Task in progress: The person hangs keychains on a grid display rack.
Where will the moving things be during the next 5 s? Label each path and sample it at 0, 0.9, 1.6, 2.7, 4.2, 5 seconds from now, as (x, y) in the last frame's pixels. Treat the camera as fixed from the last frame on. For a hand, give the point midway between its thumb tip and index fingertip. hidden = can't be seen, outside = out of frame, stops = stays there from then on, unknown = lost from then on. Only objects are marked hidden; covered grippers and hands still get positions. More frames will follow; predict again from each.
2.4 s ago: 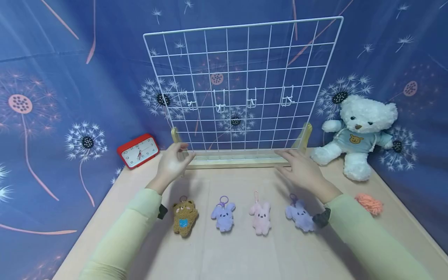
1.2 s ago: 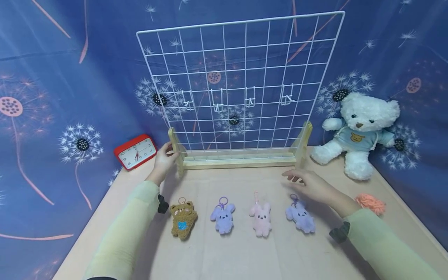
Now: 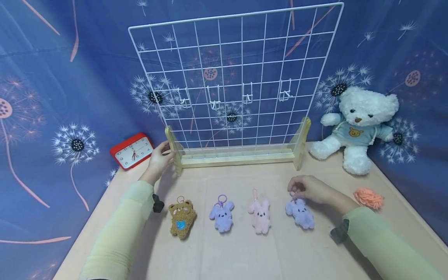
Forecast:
purple plush bunny keychain: (301, 214) (299, 210) (281, 189) (280, 154) (286, 125) (281, 119)
right hand: (296, 195) (295, 186) (289, 169) (292, 132) (302, 94) (295, 89)

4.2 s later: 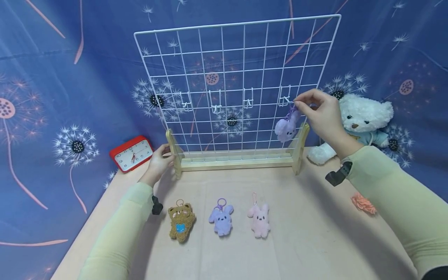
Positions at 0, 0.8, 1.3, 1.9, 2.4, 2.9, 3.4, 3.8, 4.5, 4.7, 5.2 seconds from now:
purple plush bunny keychain: (286, 129) (280, 123) (279, 123) (280, 123) (276, 121) stops
right hand: (301, 100) (295, 94) (293, 93) (294, 95) (303, 100) (306, 119) (302, 141) (285, 158) (261, 196) stops

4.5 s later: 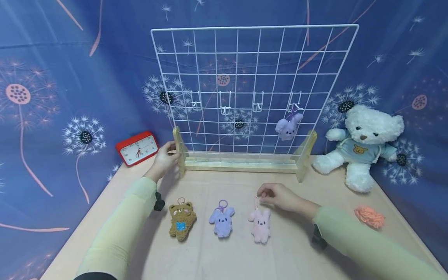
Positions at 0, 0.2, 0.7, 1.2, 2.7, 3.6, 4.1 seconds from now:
pink plush bunny keychain: (260, 226) (260, 226) (260, 225) (260, 225) (260, 209) (253, 173) (253, 155)
right hand: (264, 200) (262, 200) (261, 199) (260, 198) (260, 181) (260, 148) (262, 126)

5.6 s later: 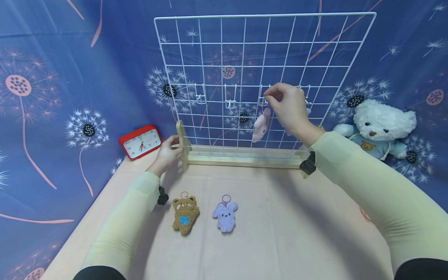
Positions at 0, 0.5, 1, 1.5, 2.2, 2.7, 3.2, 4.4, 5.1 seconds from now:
right hand: (271, 93) (271, 93) (271, 93) (275, 100) (252, 132) (240, 156) (232, 175) (229, 200) (231, 199)

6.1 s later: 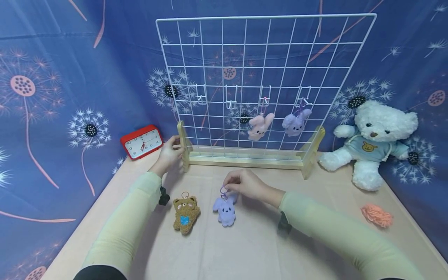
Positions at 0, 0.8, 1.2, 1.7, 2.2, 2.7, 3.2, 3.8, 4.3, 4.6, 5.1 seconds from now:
purple plush bunny keychain: (226, 211) (223, 195) (224, 187) (224, 177) (225, 165) (225, 152) (227, 136) (229, 132) (229, 128) (228, 126) (229, 124)
right hand: (228, 189) (225, 179) (227, 172) (227, 160) (228, 146) (230, 129) (234, 112) (235, 105) stops

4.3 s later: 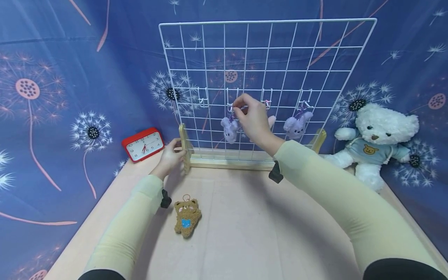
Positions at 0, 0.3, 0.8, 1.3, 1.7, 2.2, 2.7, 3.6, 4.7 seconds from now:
right hand: (238, 106) (238, 105) (238, 107) (238, 116) (224, 141) (204, 178) (192, 194) (188, 198) (189, 199)

